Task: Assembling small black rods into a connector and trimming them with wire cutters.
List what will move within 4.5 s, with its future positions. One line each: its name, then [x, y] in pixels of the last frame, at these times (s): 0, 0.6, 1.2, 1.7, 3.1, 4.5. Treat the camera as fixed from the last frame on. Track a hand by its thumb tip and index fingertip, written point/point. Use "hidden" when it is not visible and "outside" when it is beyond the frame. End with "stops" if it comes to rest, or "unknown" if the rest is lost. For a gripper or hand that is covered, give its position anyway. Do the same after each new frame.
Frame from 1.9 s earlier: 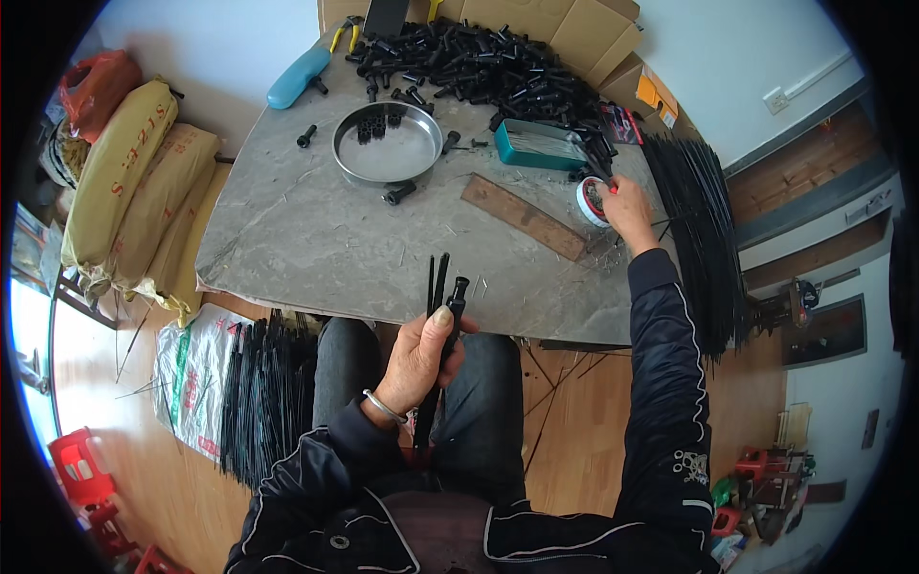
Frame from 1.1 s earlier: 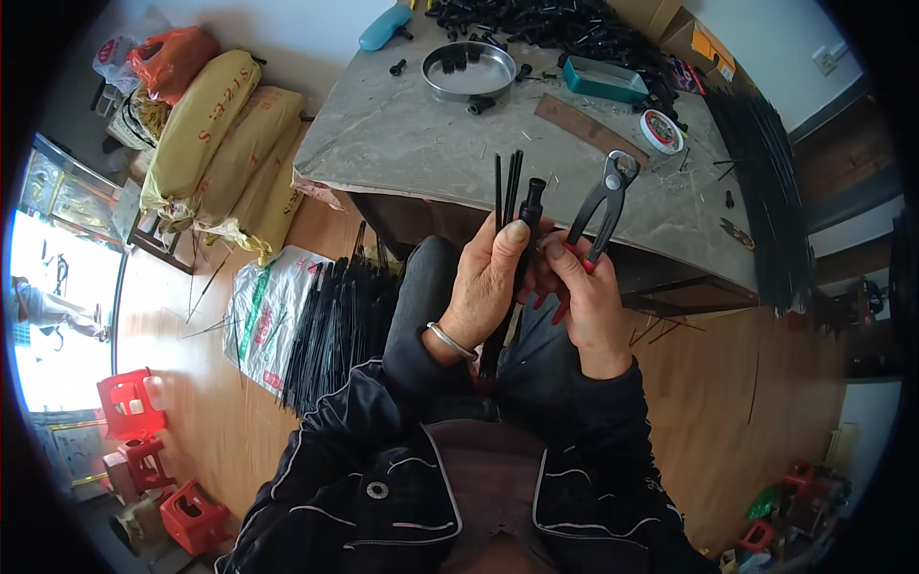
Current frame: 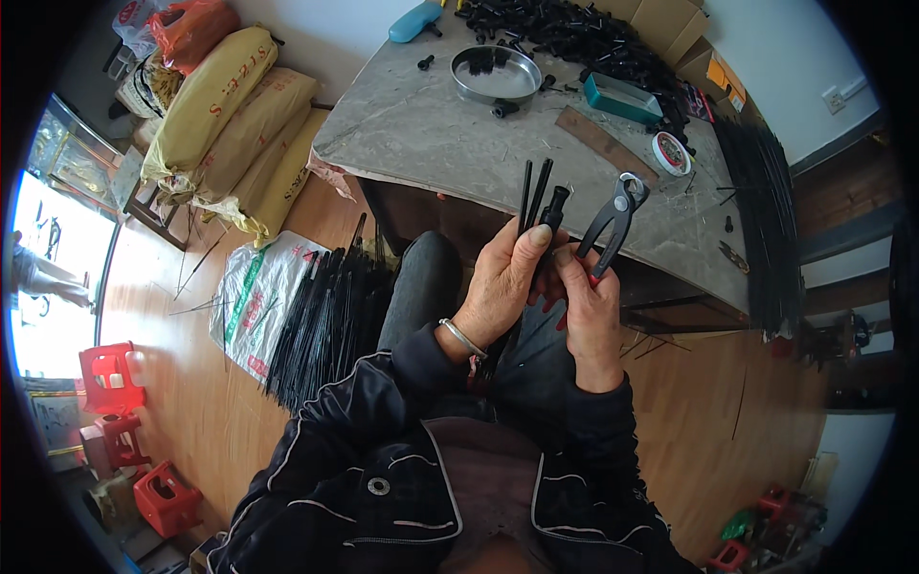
red-handled wire cutters: [603, 240] [612, 249] [584, 338] [603, 357] [626, 196] [638, 204]
bundle of black rods with connector: [523, 265] [532, 277] [528, 274] [539, 286] [448, 194] [539, 296]
left hand: [544, 228]/[559, 242] [553, 239]/[574, 256] [548, 223]/[568, 275] [556, 237]/[572, 286] [442, 111]/[459, 145] [566, 255]/[546, 251]
right hand: [564, 248]/[551, 257] [571, 257]/[570, 261] [574, 375]/[556, 355] [590, 373]/[572, 369] [625, 209]/[645, 195] [534, 274]/[541, 271]

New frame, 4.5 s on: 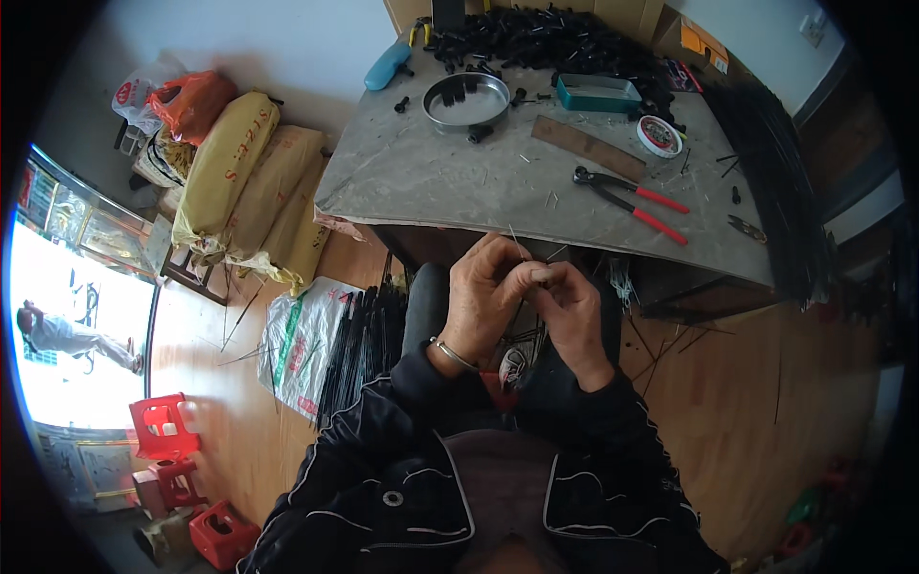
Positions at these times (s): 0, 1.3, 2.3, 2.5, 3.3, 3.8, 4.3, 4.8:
small black plastic connector: hidden hidden [528, 227] [525, 236] [526, 232] [537, 232] [536, 238] [531, 251]
left hand: [545, 265]/[529, 265] [485, 100]/[476, 92] [520, 209]/[534, 218] [515, 220]/[533, 225] [514, 217]/[535, 218] [523, 227]/[534, 223] [532, 249]/[543, 224] [531, 265]/[540, 237]
right hand: [526, 288]/[534, 284] [531, 266]/[534, 262] [520, 265]/[521, 260] [517, 269]/[518, 266] [514, 264]/[517, 264] [518, 263]/[520, 262] [536, 263]/[535, 265] [536, 271]/[542, 279]

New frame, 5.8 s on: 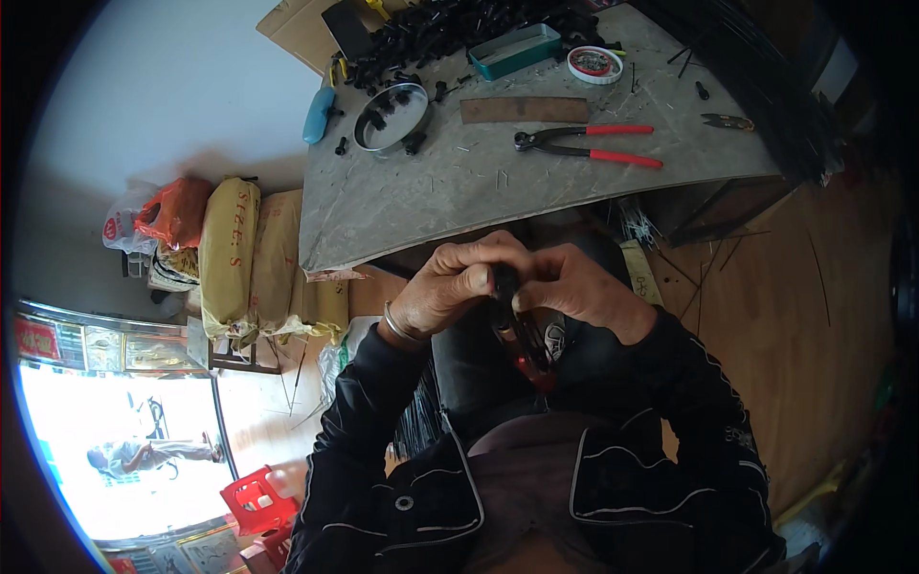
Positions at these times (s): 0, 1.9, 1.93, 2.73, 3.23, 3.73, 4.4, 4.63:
red-handled wire cutters: [583, 143] [583, 143] [583, 143] [583, 143] [583, 143] [575, 110] [534, 248] [539, 320]
bundle of black rods with connector: [523, 330] [474, 346] [470, 341] [442, 299] [443, 293] [459, 278] [456, 288] [465, 292]
small black plastic connector: [503, 278] [435, 284] [430, 281] [432, 269] [436, 283] [454, 265] [450, 266] [462, 279]
left hand: [486, 278]/[525, 257] [452, 300]/[470, 288] [441, 292]/[461, 281] [402, 269]/[447, 266] [396, 267]/[458, 281] [419, 240]/[481, 255] [415, 242]/[472, 254] [433, 248]/[483, 266]
right hand: [507, 295]/[518, 299] [477, 291]/[472, 287] [481, 292]/[477, 286] [438, 257]/[455, 257] [522, 189]/[535, 187] [598, 139]/[610, 136] [575, 244]/[566, 234] [564, 367]/[553, 350]

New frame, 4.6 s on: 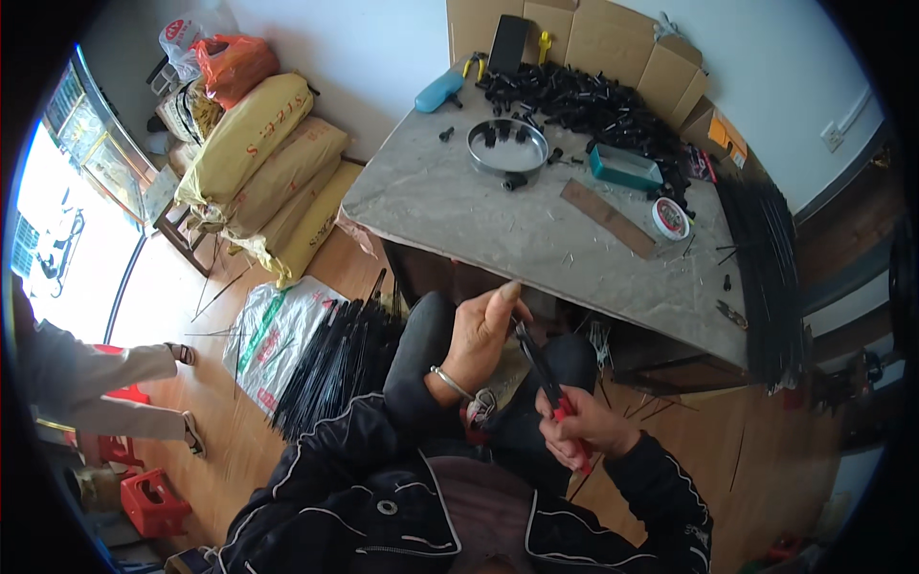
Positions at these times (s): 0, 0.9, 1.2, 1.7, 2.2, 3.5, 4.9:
red-handled wire cutters: [547, 383] [555, 375] [546, 379] [550, 384] [547, 387] [660, 200] [650, 242]
bundle of black rods with connector: [510, 330] [501, 325] [505, 329] [512, 333] [510, 339] [486, 333] [518, 345]
small black plastic connector: [514, 319] [505, 314] [508, 319] [515, 322] [516, 328] [493, 297] [525, 298]
left hand: [516, 281]/[530, 317] [498, 277]/[519, 314] [498, 280]/[524, 319] [505, 279]/[532, 329] [514, 286]/[530, 341] [488, 259]/[514, 304] [522, 296]/[549, 292]
right hand: [551, 429]/[543, 412] [569, 421]/[566, 405] [547, 413]/[535, 417] [553, 404]/[536, 420] [543, 407]/[544, 437] [667, 213]/[676, 213] [627, 256]/[622, 266]

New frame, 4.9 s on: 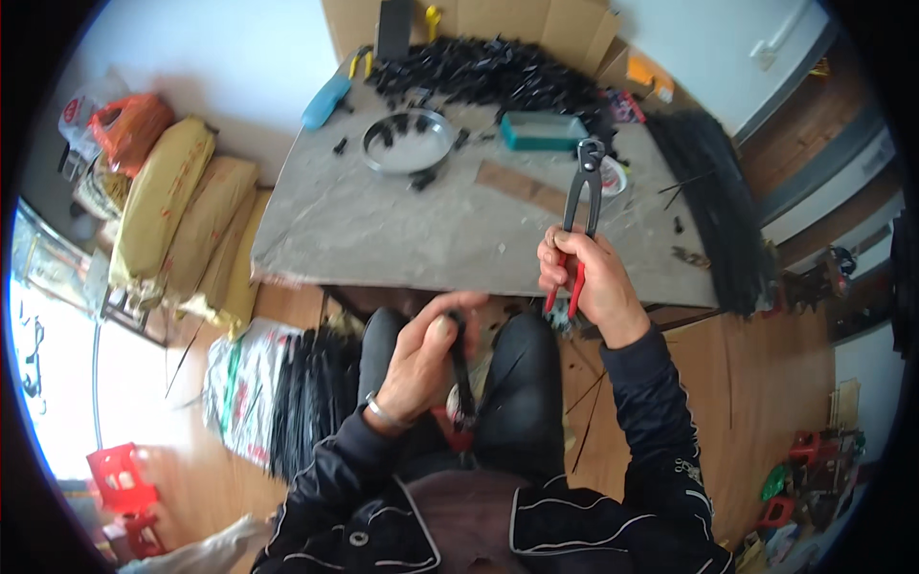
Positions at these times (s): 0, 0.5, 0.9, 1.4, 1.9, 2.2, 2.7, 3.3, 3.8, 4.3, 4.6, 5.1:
red-handled wire cutters: [582, 215] [502, 281] [449, 298] [453, 289] [465, 289] [467, 297] [463, 300] [463, 307] [450, 321] [456, 330] [441, 352] [461, 398]
bundle of black rods with connector: [461, 370] [440, 355] [434, 359] [420, 363] [422, 366] [419, 366] [424, 365] [427, 364] [422, 365] [429, 363] [429, 366] [408, 355]
small black plastic connector: [455, 319] [435, 332] [430, 334] [415, 338] [419, 338] [415, 339] [421, 336] [424, 337] [417, 339] [426, 340] [419, 341] [407, 341]
left hand: [448, 322]/[481, 301] [437, 334]/[455, 310] [420, 334]/[436, 305] [409, 338]/[431, 313] [413, 340]/[436, 317] [403, 340]/[437, 320] [413, 338]/[435, 314] [414, 338]/[435, 313] [408, 338]/[433, 314] [412, 337]/[443, 316] [417, 337]/[449, 320] [382, 305]/[434, 338]
right hand: [558, 237]/[555, 249] [466, 305]/[463, 317] [443, 308]/[449, 307] [437, 314]/[435, 321] [449, 308]/[441, 322] [450, 311]/[442, 324] [443, 319]/[438, 330] [441, 324]/[436, 332] [433, 336]/[435, 339] [440, 343]/[444, 343] [438, 346]/[439, 340] [470, 413]/[456, 398]

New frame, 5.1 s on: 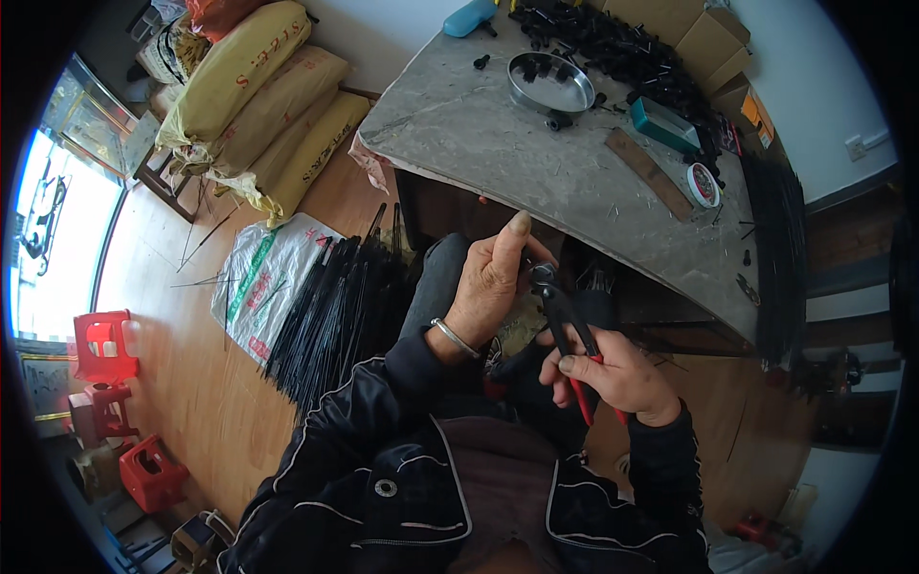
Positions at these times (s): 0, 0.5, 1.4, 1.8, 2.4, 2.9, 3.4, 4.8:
red-handled wire cutters: [569, 333] [578, 318] [632, 219] [664, 232] stops
bundle of black rods with connector: [523, 276] [541, 292] [414, 153] hidden hidden hidden hidden hidden
small black plastic connector: [527, 261] [548, 277] [282, 34] hidden hidden hidden hidden hidden
bunch of loose black rods: hidden hidden hidden hidden [766, 246] [796, 237] [768, 163] [662, 41]
left hand: [520, 215]/[549, 268] [547, 240]/[560, 284] [283, 22]/[356, 32] [265, 188]/[256, 177] [347, 260]/[335, 254] [364, 241]/[358, 240] [702, 347]/[696, 349] outside/[675, 13]
right hand: [565, 353]/[547, 335] [570, 356]/[573, 357] [618, 250]/[642, 242] [668, 224]/[681, 223] [757, 258]/[762, 259] [802, 249]/[802, 254] [786, 252]/[788, 243] [659, 237]/[638, 241]

